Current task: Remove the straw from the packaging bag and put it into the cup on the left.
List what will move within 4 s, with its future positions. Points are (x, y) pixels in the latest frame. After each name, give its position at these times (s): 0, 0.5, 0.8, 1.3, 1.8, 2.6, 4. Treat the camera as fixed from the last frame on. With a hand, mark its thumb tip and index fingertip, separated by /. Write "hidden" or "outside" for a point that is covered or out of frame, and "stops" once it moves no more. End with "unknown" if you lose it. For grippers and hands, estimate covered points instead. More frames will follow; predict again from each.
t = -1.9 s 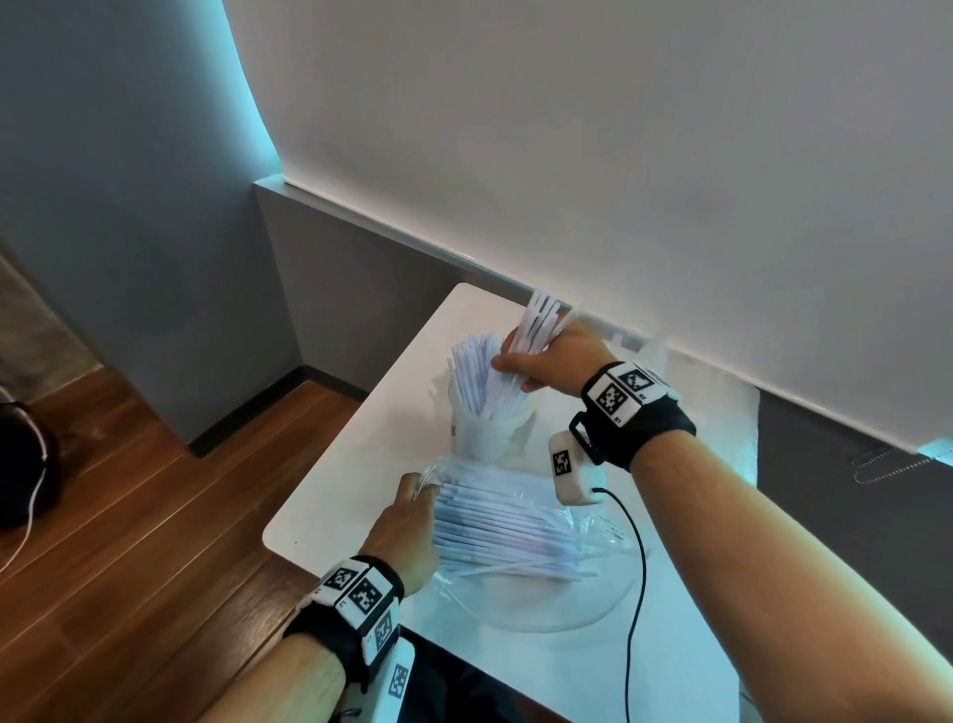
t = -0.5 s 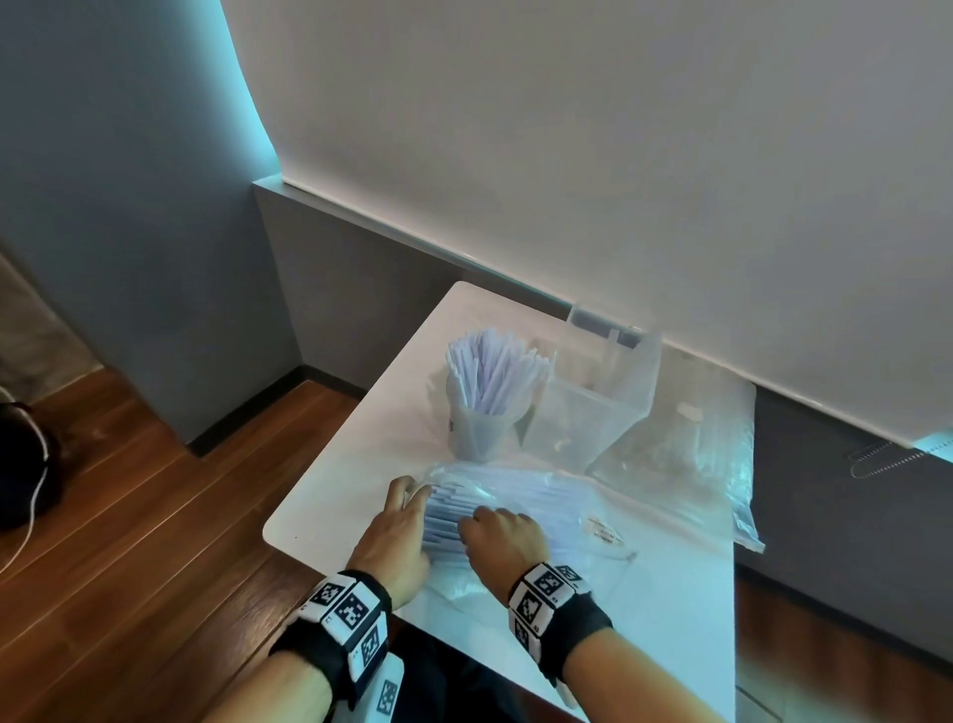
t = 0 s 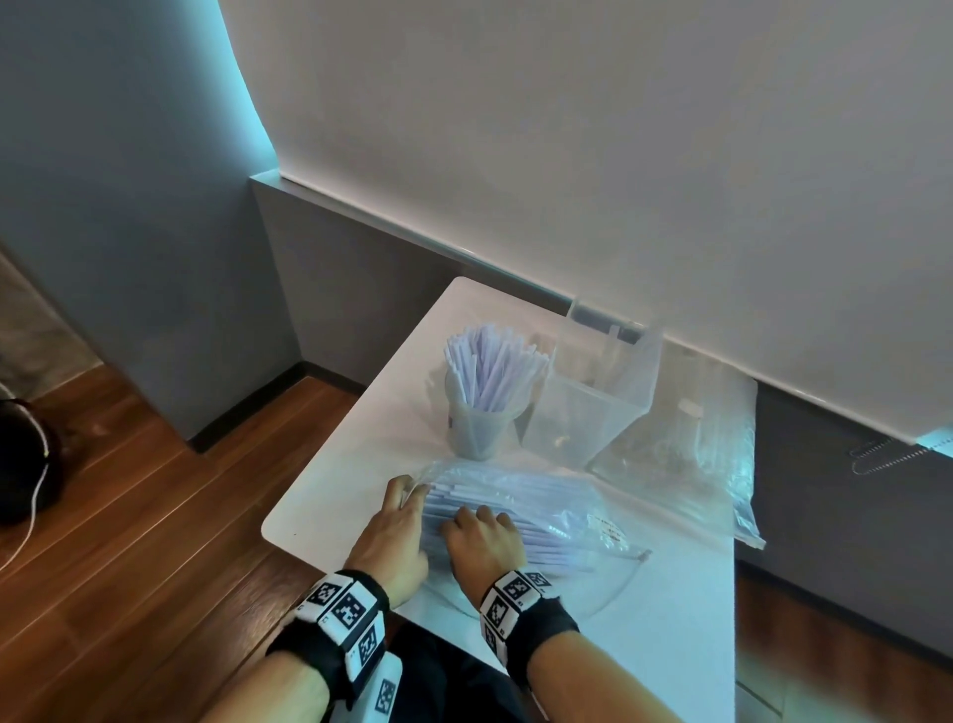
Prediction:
bunch of white wrapped straws: hidden hidden hidden hidden (489, 543) (505, 517) hidden
right hand: (472, 579)/(463, 570) (464, 549)/(459, 533) (461, 554)/(457, 537) (454, 562)/(456, 539) (447, 551)/(451, 518) (481, 509)/(503, 534) (481, 341)/(514, 305)

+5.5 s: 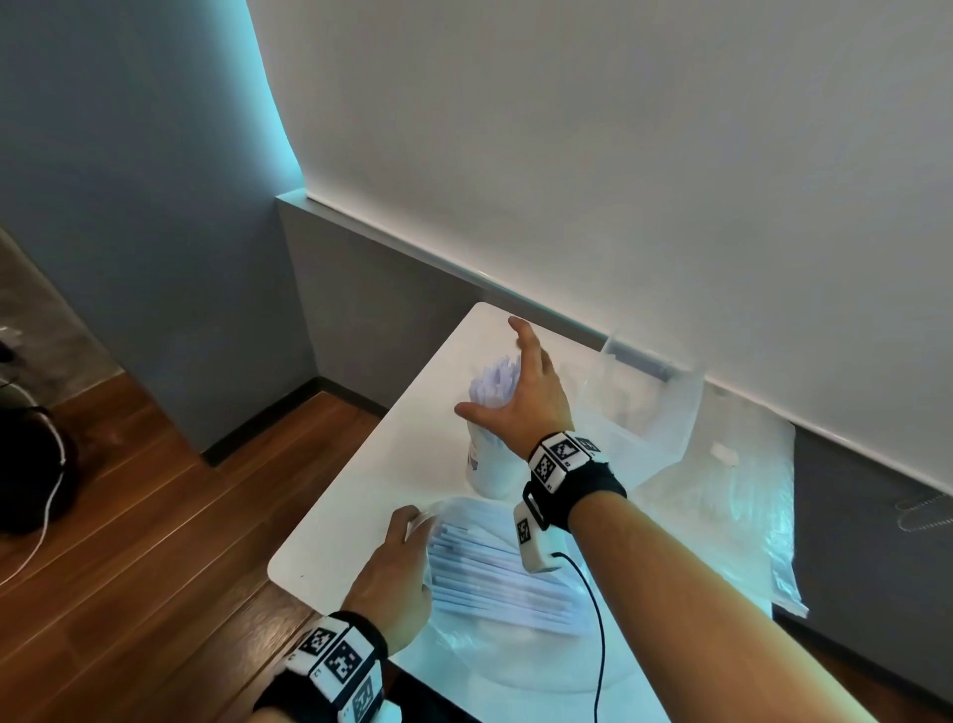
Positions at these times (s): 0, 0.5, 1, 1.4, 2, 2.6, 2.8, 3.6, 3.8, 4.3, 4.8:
large bundle of white wrapped straws: (493, 391) (491, 396) (484, 398) (471, 403) (476, 412) (473, 417) (477, 415) (488, 401) stops
left hand: (425, 578)/(441, 508) (429, 573)/(444, 504) (425, 575)/(448, 507) (428, 569)/(446, 503) (425, 563)/(447, 499) (433, 556)/(447, 520) (423, 572)/(435, 559) (430, 597)/(449, 528) (431, 603)/(449, 542) stops
right hand: (457, 403)/(512, 322) (467, 393)/(476, 371) (481, 377)/(500, 320) (443, 379)/(462, 334) (481, 358)/(479, 358) (461, 358)/(476, 363) (475, 363)/(476, 354) (493, 594)/(472, 561) (494, 583)/(476, 567) (491, 609)/(480, 595) (491, 605)/(480, 588)

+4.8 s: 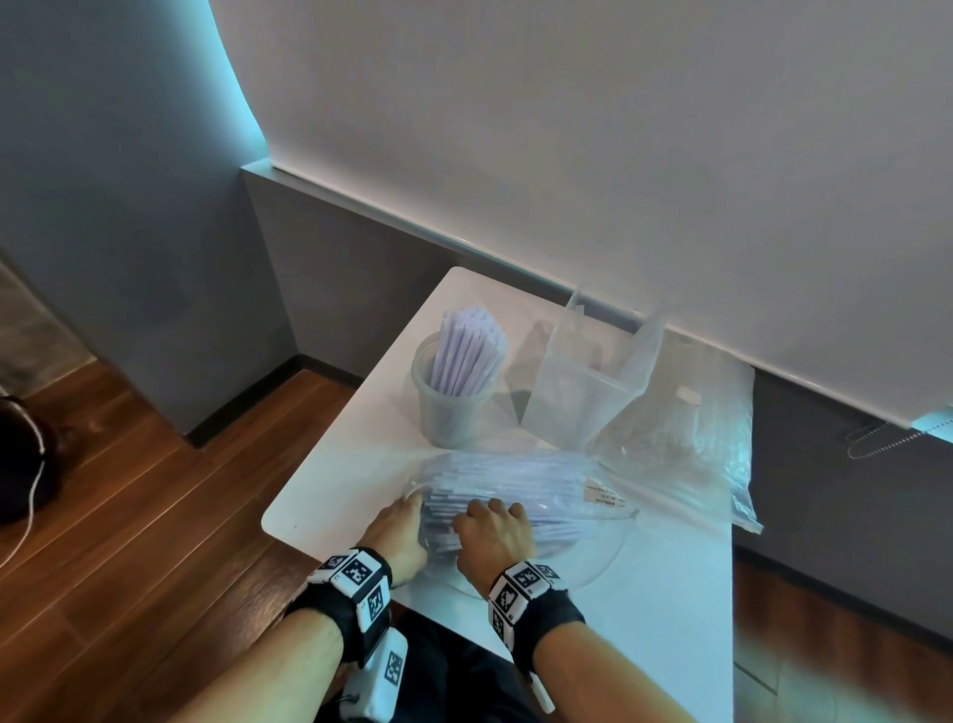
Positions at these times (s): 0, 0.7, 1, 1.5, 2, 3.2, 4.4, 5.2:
bunch of white wrapped straws: hidden (479, 504) (512, 495) (535, 321) (501, 332) hidden hidden hidden
left hand: (417, 545)/(430, 482) (422, 530)/(438, 486) (424, 519)/(439, 484) (421, 530)/(436, 478) (422, 525)/(435, 474) (414, 535)/(432, 466) (421, 528)/(432, 466) (419, 523)/(426, 463)
right hand: (476, 541)/(465, 528) (464, 500)/(476, 516) (491, 480)/(490, 499) (515, 303)/(519, 309) (471, 306)/(505, 260) (482, 563)/(471, 541) (469, 532)/(466, 522) (471, 502)/(477, 503)

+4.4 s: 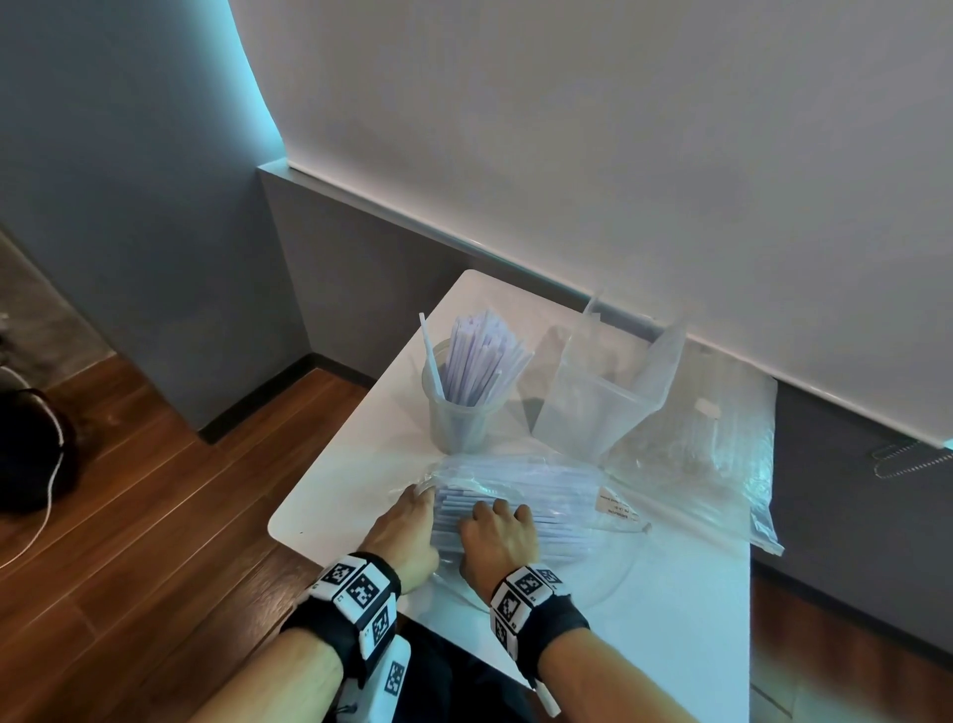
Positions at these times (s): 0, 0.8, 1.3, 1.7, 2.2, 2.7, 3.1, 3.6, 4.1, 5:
bunch of white wrapped straws: hidden (505, 528) (516, 515) (540, 438) (493, 332) hidden hidden hidden hidden hidden
right hand: (477, 544)/(474, 533) (480, 516)/(486, 516) (499, 501)/(514, 524) (520, 418)/(527, 438) (460, 331)/(473, 331) (468, 313)/(479, 275) (425, 363)/(420, 319) (459, 485)/(451, 499) (488, 589)/(471, 549) (472, 538)/(464, 507)

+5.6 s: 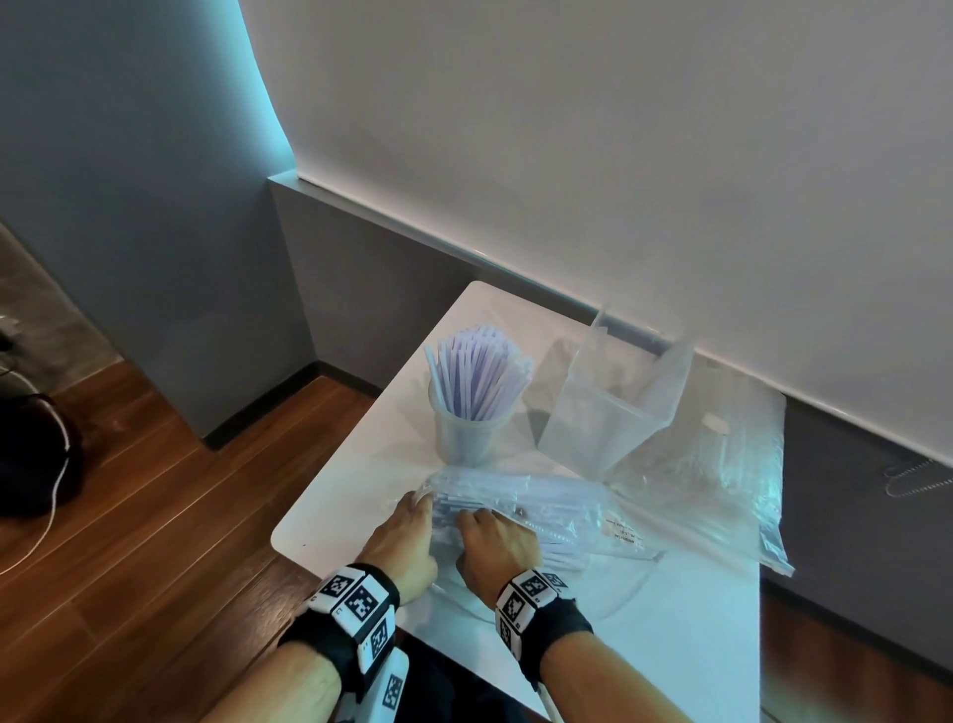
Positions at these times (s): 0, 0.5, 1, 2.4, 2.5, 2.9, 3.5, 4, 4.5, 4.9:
bunch of white wrapped straws: hidden hidden (503, 530) (518, 351) (517, 355) hidden hidden hidden hidden hidden
right hand: (477, 545)/(466, 522) (480, 545)/(471, 525) (474, 522)/(488, 546) (484, 355)/(504, 335) (484, 343)/(520, 300) (484, 361)/(492, 321) (459, 508)/(441, 510) (502, 563)/(481, 539) (491, 538)/(476, 520) (483, 554)/(474, 531)

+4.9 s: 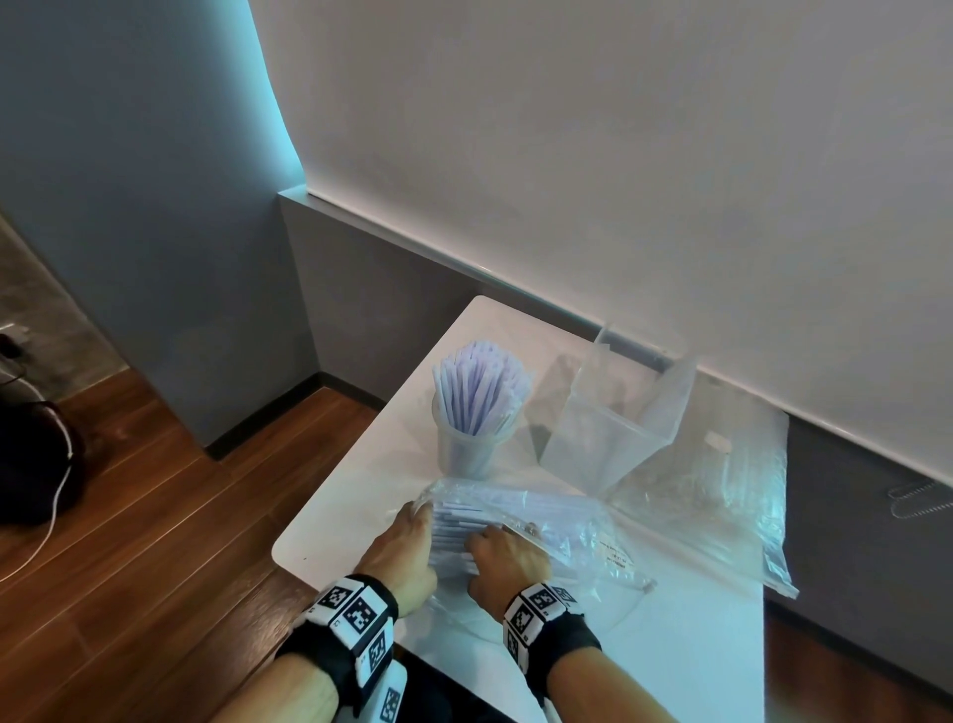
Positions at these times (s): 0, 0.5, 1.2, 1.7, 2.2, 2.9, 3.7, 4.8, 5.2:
bunch of white wrapped straws: hidden hidden (505, 560) (529, 555) (532, 553) (503, 378) hidden hidden hidden
right hand: (484, 570)/(475, 546) (487, 560)/(473, 538) (493, 556)/(493, 549) (507, 542)/(514, 562) (514, 548)/(533, 563) (473, 380)/(486, 360) (495, 341)/(514, 303) (447, 406)/(437, 371) (443, 508)/(431, 519)

